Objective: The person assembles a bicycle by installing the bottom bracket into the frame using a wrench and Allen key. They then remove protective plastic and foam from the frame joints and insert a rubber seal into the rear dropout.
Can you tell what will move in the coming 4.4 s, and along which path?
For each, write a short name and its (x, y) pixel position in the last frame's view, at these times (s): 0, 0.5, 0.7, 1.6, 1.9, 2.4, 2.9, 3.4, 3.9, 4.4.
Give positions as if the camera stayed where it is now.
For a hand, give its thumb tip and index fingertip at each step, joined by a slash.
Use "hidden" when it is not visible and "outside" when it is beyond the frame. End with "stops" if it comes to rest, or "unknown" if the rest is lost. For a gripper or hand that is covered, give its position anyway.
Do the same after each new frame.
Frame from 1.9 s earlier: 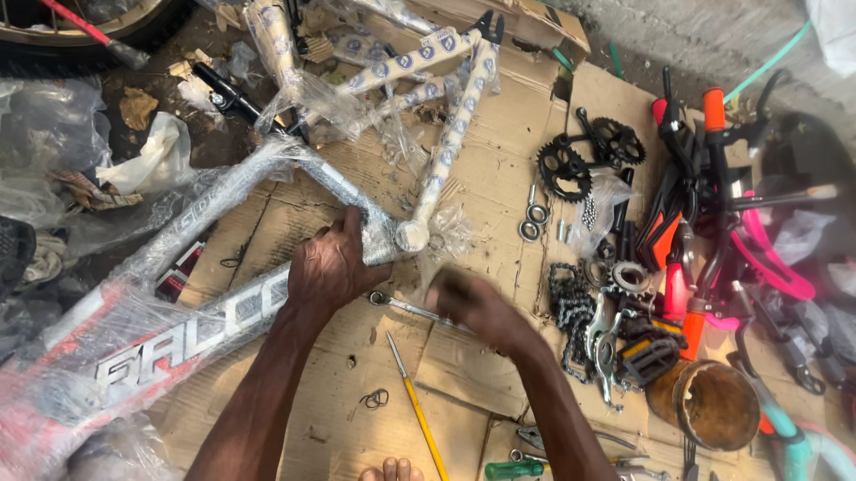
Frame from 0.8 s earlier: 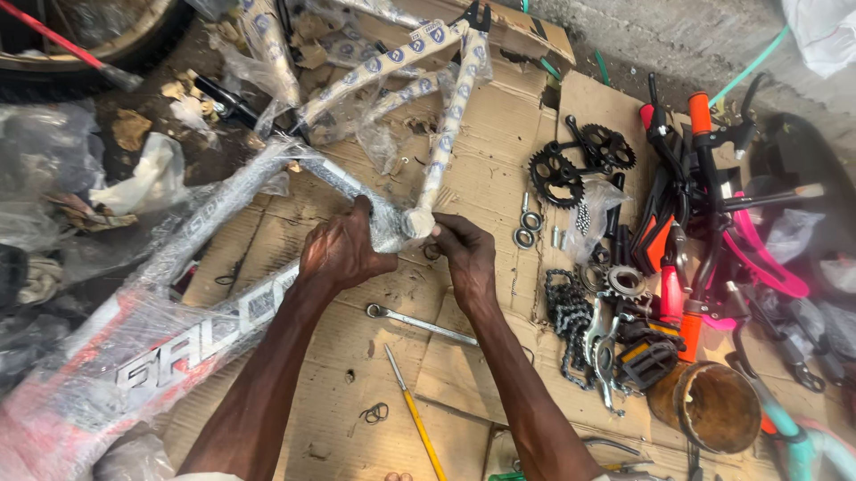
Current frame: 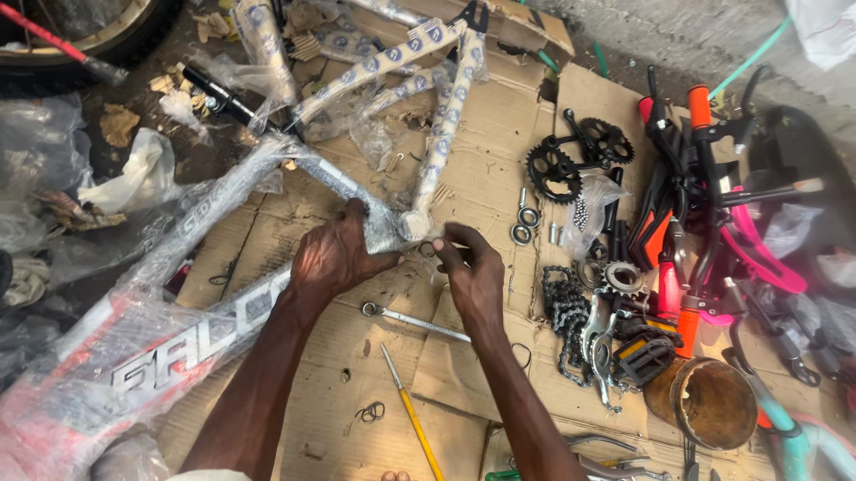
plastic-wrapped Falcon bicycle frame: (326, 174) (327, 173) (326, 172) (324, 172) (322, 171) (322, 169) (323, 168) (318, 173) (323, 180) (314, 150)
brown cardboard protective cap: (416, 226) (416, 226) (416, 226) (416, 226) (416, 226) (416, 226) (416, 226) (416, 225) (415, 229) (414, 188)
left hand: (399, 263)/(357, 221) (402, 260)/(360, 218) (404, 259)/(355, 211) (397, 210)/(397, 212) (397, 199)/(399, 206) (419, 227)/(391, 203) (396, 222)/(388, 223) (411, 161)/(403, 153) (367, 275)/(340, 224) (344, 255)/(335, 220)
right hand: (433, 251)/(436, 233) (409, 245)/(394, 240) (367, 346)/(352, 308) (418, 234)/(422, 225) (422, 234)/(420, 237) (316, 373)/(313, 364) (439, 229)/(436, 205) (429, 221)/(431, 207) (404, 257)/(419, 233) (415, 219)/(426, 211)

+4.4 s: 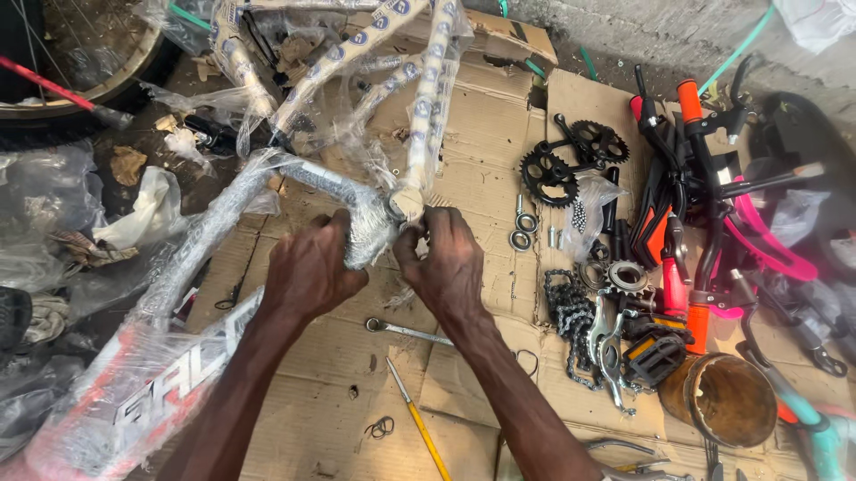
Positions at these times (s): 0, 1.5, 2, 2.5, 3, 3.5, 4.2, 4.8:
plastic-wrapped Falcon bicycle frame: (313, 175) (328, 202) (330, 203) (332, 200) (337, 200) (337, 199) (336, 199) (288, 143)
brown cardboard protective cap: (407, 204) (250, 120) (250, 120) (250, 120) (250, 120) (250, 120) (250, 120) hidden
scrap of clear plastic wrap: hidden (418, 252) (418, 249) (418, 248) (424, 246) (425, 246) (424, 242) (379, 250)
left hand: (349, 273)/(338, 240) (384, 303)/(360, 246) (381, 298)/(358, 245) (384, 299)/(360, 243) (387, 298)/(362, 241) (388, 295)/(364, 243) (370, 296)/(363, 247) (342, 249)/(314, 167)
right hand: (415, 233)/(424, 225) (447, 235)/(446, 222) (429, 267)/(432, 263) (407, 271)/(422, 275) (425, 272)/(422, 280) (420, 266)/(436, 265) (445, 246)/(451, 240) (375, 275)/(367, 250)

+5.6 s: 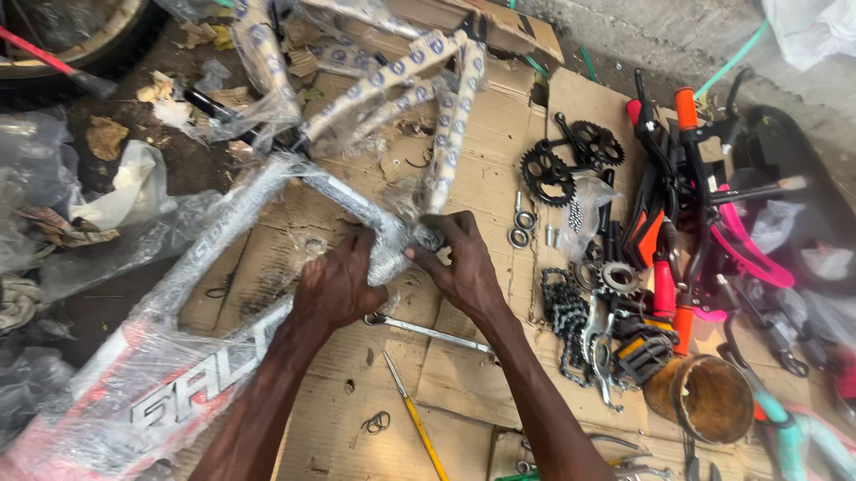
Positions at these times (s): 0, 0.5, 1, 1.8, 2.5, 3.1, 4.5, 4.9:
black metal lock ring: hidden hidden (424, 240) (424, 240) (423, 237) hidden (448, 268) (448, 268)
right hand: (413, 248)/(427, 223) (431, 262)/(428, 246) (430, 193)/(420, 192) (408, 208)/(422, 186) (416, 255)/(426, 229) (440, 261)/(408, 246) (424, 244)/(410, 229) (417, 246)/(417, 233)

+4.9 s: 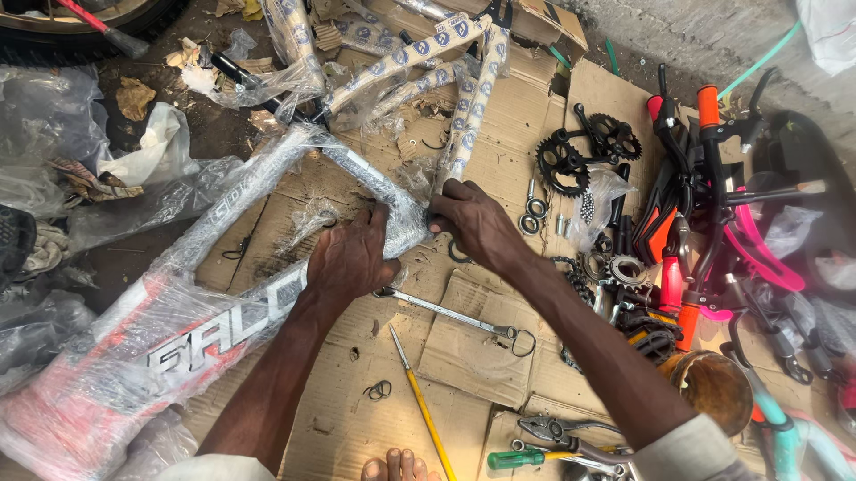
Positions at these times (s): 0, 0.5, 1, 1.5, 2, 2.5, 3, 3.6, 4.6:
plastic-wrapped Falcon bicycle frame: (353, 166) (357, 164) (357, 166) (357, 167) (359, 165) (352, 163) (339, 158) (333, 158) (345, 163)
silver offset ring spanner: (447, 313) (447, 313) (447, 313) (447, 313) (447, 313) (430, 349) (441, 375) (447, 370) (450, 368)
left hand: (394, 263)/(378, 208) (389, 264)/(378, 213) (393, 266)/(378, 213) (398, 266)/(379, 209) (395, 268)/(381, 214) (447, 221)/(432, 208) (445, 207)/(431, 209) (418, 195)/(404, 210) (467, 212)/(435, 168)
right hand: (432, 227)/(432, 215) (432, 232)/(436, 210) (437, 225)/(428, 214) (434, 223)/(437, 220) (440, 236)/(436, 216) (455, 371)/(443, 358) (439, 392)/(440, 381) (431, 394)/(442, 385) (425, 383)/(438, 374)

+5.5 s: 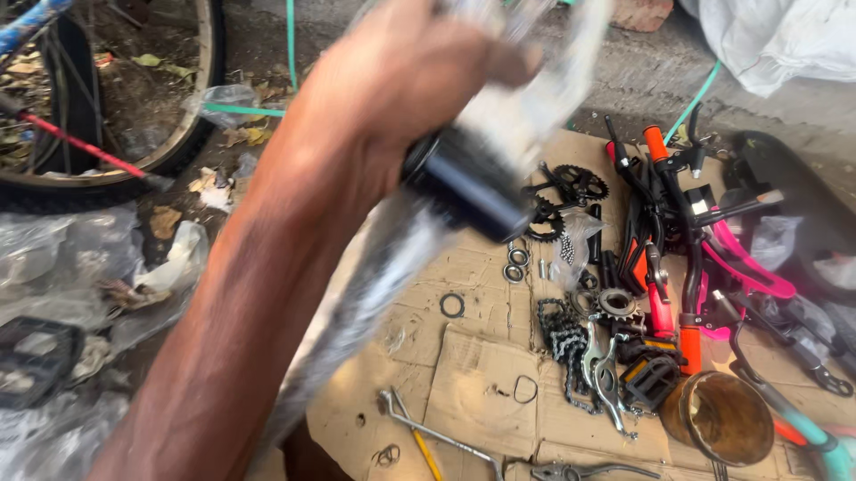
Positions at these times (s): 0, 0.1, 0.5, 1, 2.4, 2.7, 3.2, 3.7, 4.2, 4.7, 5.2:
plastic-wrapped Falcon bicycle frame: (395, 254) (406, 247) (459, 197) (630, 206) (411, 218) (406, 229) stops
large dark open-ended wrench: outside outside outside outside outside outside outside outside outside outside (658, 433)
left hand: (511, 64)/(471, 32) (532, 25)/outside outside outside (367, 265)/(379, 249) (372, 285)/(385, 272) (363, 322)/(353, 318) (440, 282)/(427, 268) (337, 301)/(340, 284) (408, 304)/(391, 267) (395, 313)/(366, 295)
right hand: (310, 447)/(322, 385) (316, 450)/(330, 380) (364, 413)/(396, 339) (647, 403)/(747, 314) (544, 194)/(525, 178) (501, 236)/(490, 214) (411, 289)/(408, 290) (327, 464)/(307, 454) outside outside (737, 419)/(669, 405)

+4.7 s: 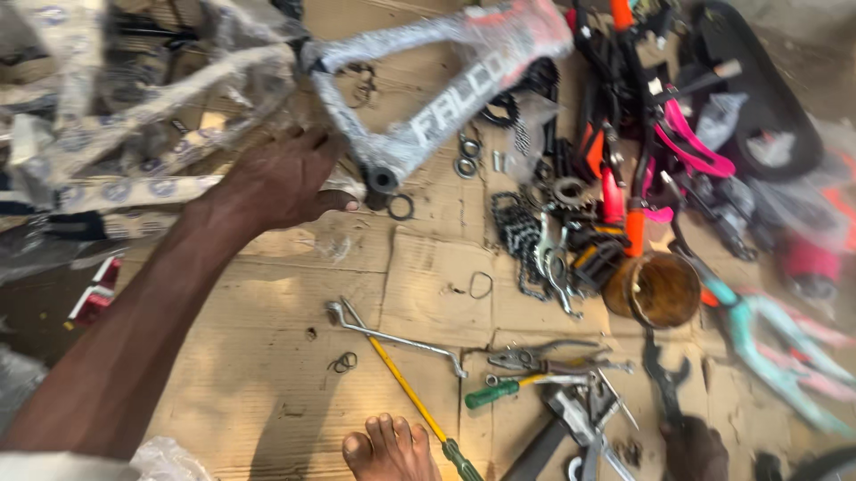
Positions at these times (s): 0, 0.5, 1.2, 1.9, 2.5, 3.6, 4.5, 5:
large dark open-ended wrench: (671, 408) (633, 321) (452, 161) (428, 254) (471, 170) (346, 274) (444, 125) (323, 305)
left hand: (346, 204)/(321, 163) (332, 216)/(296, 199) (341, 223)/(311, 194) (356, 218)/(295, 212) (313, 198)/(300, 195) (325, 207)/(298, 196) (306, 189)/(295, 205) (321, 196)/(300, 198)
right hand: (659, 415)/(680, 410) (677, 289)/(615, 282) (435, 171)/(434, 172) (410, 228)/(410, 243) (440, 179)/(439, 173) (371, 233)/(370, 237) (415, 146)/(432, 162) (352, 259)/(346, 260)

